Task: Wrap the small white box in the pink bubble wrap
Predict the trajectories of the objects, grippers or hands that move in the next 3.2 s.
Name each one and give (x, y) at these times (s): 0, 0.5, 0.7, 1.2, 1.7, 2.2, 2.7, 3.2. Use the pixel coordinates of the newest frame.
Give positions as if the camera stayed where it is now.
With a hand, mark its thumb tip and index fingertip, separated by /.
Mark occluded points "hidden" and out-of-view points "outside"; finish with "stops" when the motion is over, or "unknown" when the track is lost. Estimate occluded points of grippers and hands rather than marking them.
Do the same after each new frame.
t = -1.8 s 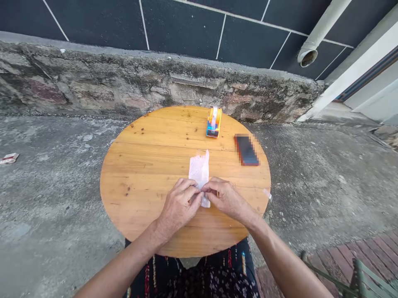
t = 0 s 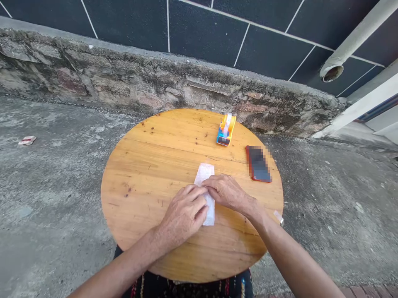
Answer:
pink bubble wrap bundle: (206, 194) (206, 193) (206, 193) (209, 194) (208, 193) (208, 201) (207, 203) (206, 204)
left hand: (204, 204)/(206, 209) (204, 205)/(207, 208) (204, 205)/(206, 208) (204, 204)/(209, 206) (203, 205)/(208, 205) (203, 212)/(208, 214) (205, 214)/(208, 218) (205, 214)/(208, 220)
right hand: (208, 187)/(201, 189) (210, 186)/(200, 184) (211, 186)/(201, 181) (217, 233)/(213, 200) (212, 218)/(207, 197) (214, 225)/(207, 207) (212, 241)/(209, 210) (213, 203)/(203, 204)

